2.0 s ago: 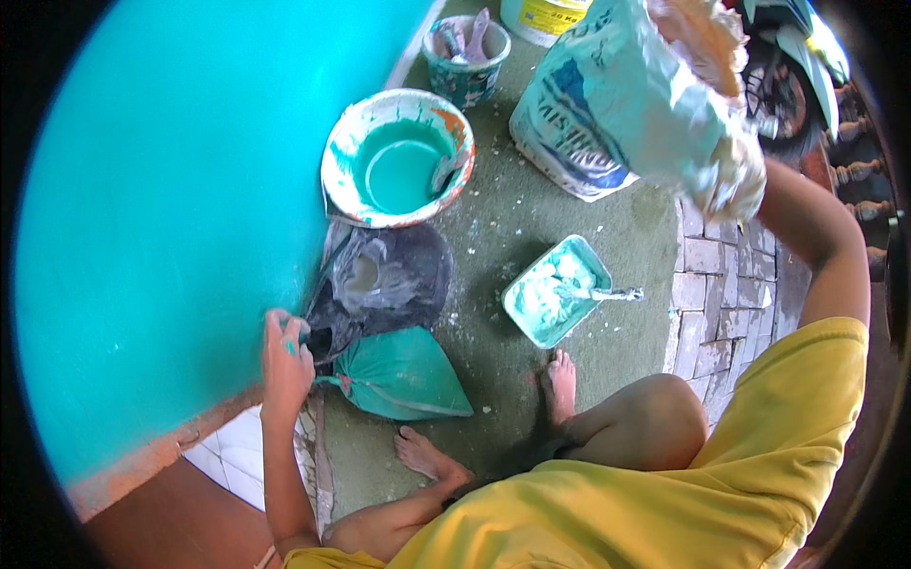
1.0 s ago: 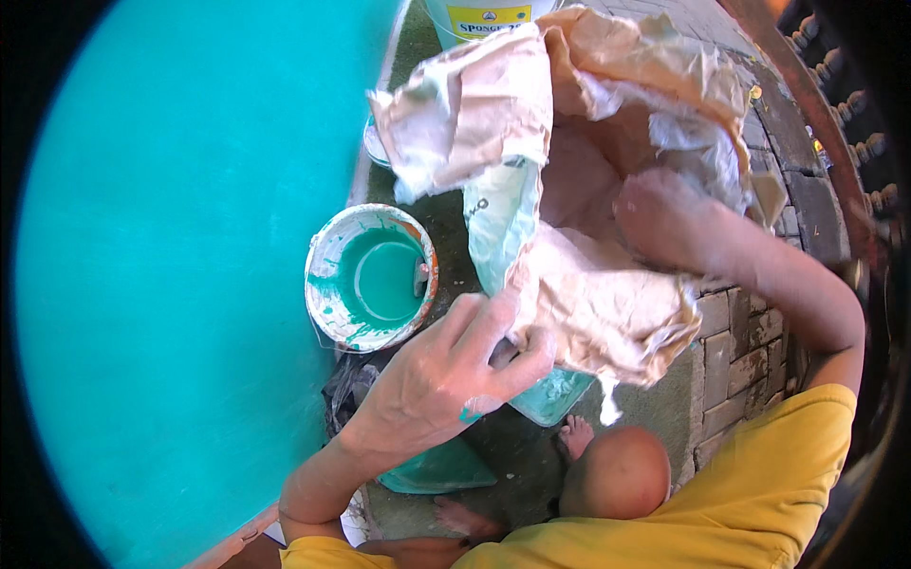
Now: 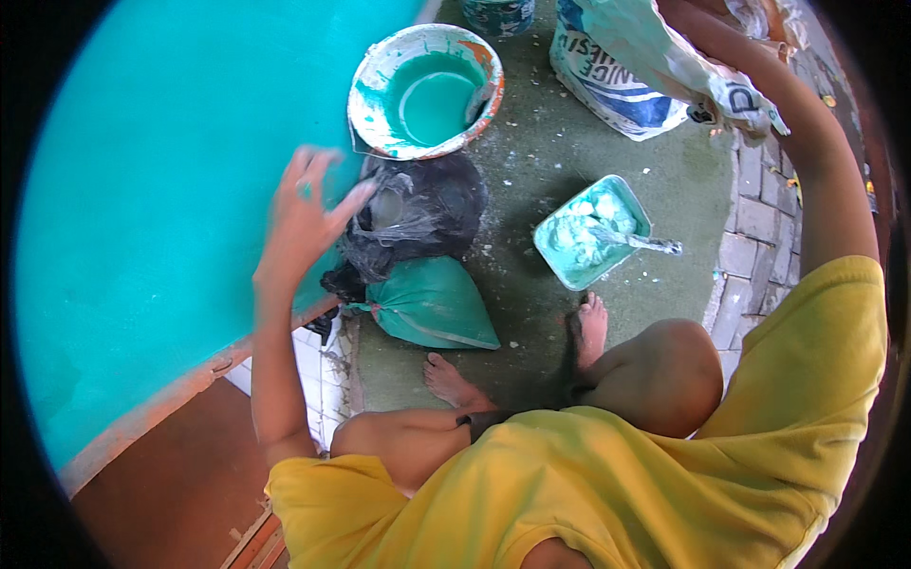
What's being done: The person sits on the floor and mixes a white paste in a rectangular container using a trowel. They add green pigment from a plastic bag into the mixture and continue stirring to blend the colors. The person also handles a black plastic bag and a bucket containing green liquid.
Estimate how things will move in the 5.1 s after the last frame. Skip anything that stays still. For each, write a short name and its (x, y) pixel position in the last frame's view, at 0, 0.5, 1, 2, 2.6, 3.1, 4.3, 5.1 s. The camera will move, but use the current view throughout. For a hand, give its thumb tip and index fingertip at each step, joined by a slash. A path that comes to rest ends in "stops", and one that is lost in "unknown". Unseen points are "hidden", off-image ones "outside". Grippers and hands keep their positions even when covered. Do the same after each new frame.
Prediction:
paper sack of cornice adhesive: (648, 64) (639, 87) stops
black plastic bag: (413, 213) (436, 196) (409, 215) (390, 207) (381, 204) (390, 221) (415, 218) (396, 208)
clear plastic tub: hidden hidden hidden (381, 228) (424, 216) (500, 193) (640, 225) (392, 211)
left hand: (364, 186)/(337, 158) (352, 254)/(342, 238) (352, 257)/(347, 231) (348, 257)/(331, 214) (353, 272)/(344, 219) (346, 273)/(341, 237) (387, 209)/(381, 190) (421, 130)/(433, 115)
right hand: (688, 144)/(693, 114) (584, 306)/(597, 291) (661, 306)/(650, 249) (416, 233)/(381, 219) (445, 188)/(420, 184) (553, 161)/(541, 145) (698, 247)/(687, 222) (422, 231)/(399, 224)

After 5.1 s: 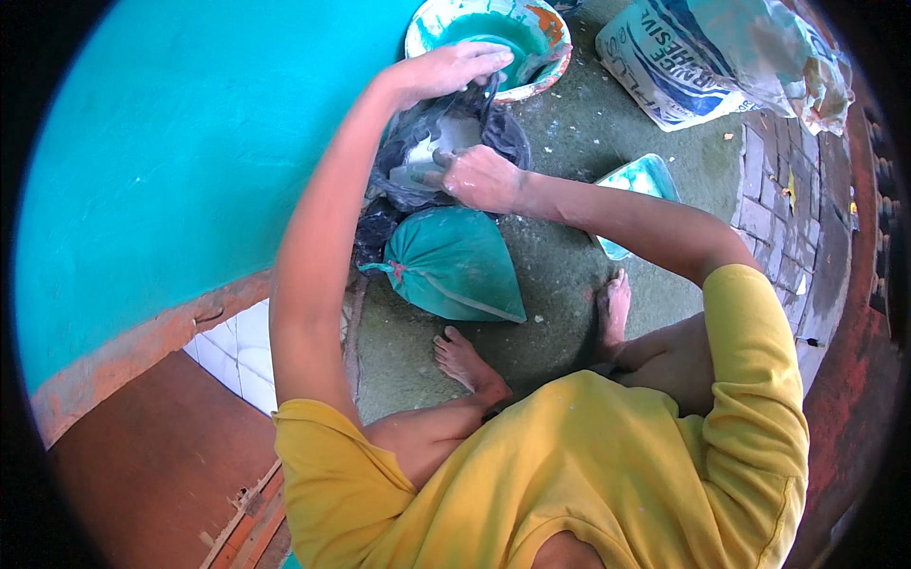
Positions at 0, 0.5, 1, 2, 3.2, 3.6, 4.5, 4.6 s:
black plastic bag: (444, 149) (437, 196) (464, 167) (451, 193) (489, 157) (506, 145) (550, 163) (550, 163)
clear plastic tub: (427, 159) (464, 154) (426, 140) (465, 155) (674, 200) (728, 189) hidden hidden
left hand: (504, 64)/(503, 61) (364, 188)/(380, 165) (370, 182)/(362, 161) (391, 202)/(376, 187) (392, 199)/(386, 174) (393, 175)/(409, 116) (392, 89)/(387, 94) (401, 67)/(394, 84)
right hand: (458, 185)/(432, 175) (501, 117)/(470, 108) (470, 158)/(425, 138) (507, 122)/(475, 108) (714, 250)/(691, 220) (785, 204)/(777, 178) (637, 238)/(645, 230) (643, 186)/(650, 172)

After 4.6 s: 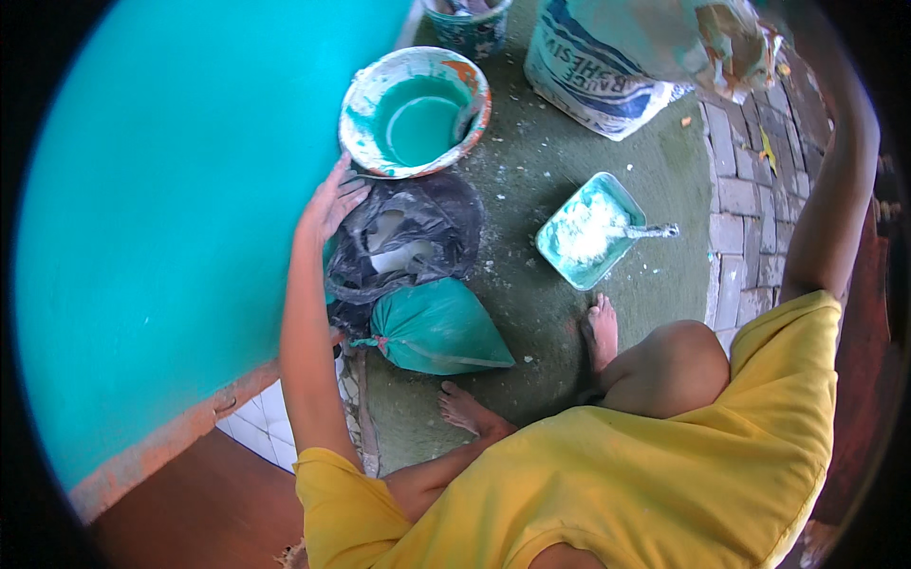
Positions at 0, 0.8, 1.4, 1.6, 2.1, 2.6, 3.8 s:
orange paint-stained bucket: (416, 112) (463, 138) (520, 181) (531, 181) (536, 181) (522, 163) (410, 116)
small metal trowel: (642, 232) (642, 232) (642, 232) (642, 232) (642, 232) (642, 232) (623, 239)
paint-covered brush: (465, 119) (502, 153) (538, 181) (547, 176) (587, 179) (529, 174) (464, 120)
left hand: (338, 161)/(342, 172) (406, 193)/(397, 181) (473, 243)/(453, 213) (486, 249)/(461, 207) (504, 261)/(481, 203) (468, 227)/(446, 200) (364, 157)/(345, 172)
right hand: (585, 213)/(591, 196) (514, 152)/(519, 143) (565, 193)/(573, 177) (579, 189)/(596, 172) (595, 191)/(615, 180) (563, 188)/(571, 172) (644, 251)/(642, 238)

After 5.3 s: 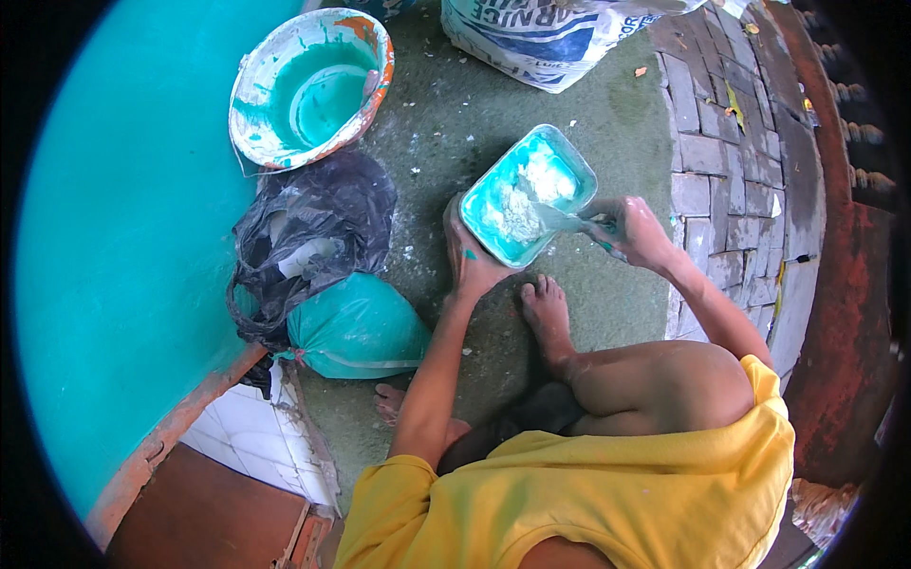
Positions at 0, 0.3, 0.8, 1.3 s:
small metal trowel: (576, 223) (566, 173) (586, 167) (599, 172)
right hand: (588, 228)/(584, 216) (606, 193)/(583, 174) (609, 176)/(596, 161) (620, 176)/(606, 166)

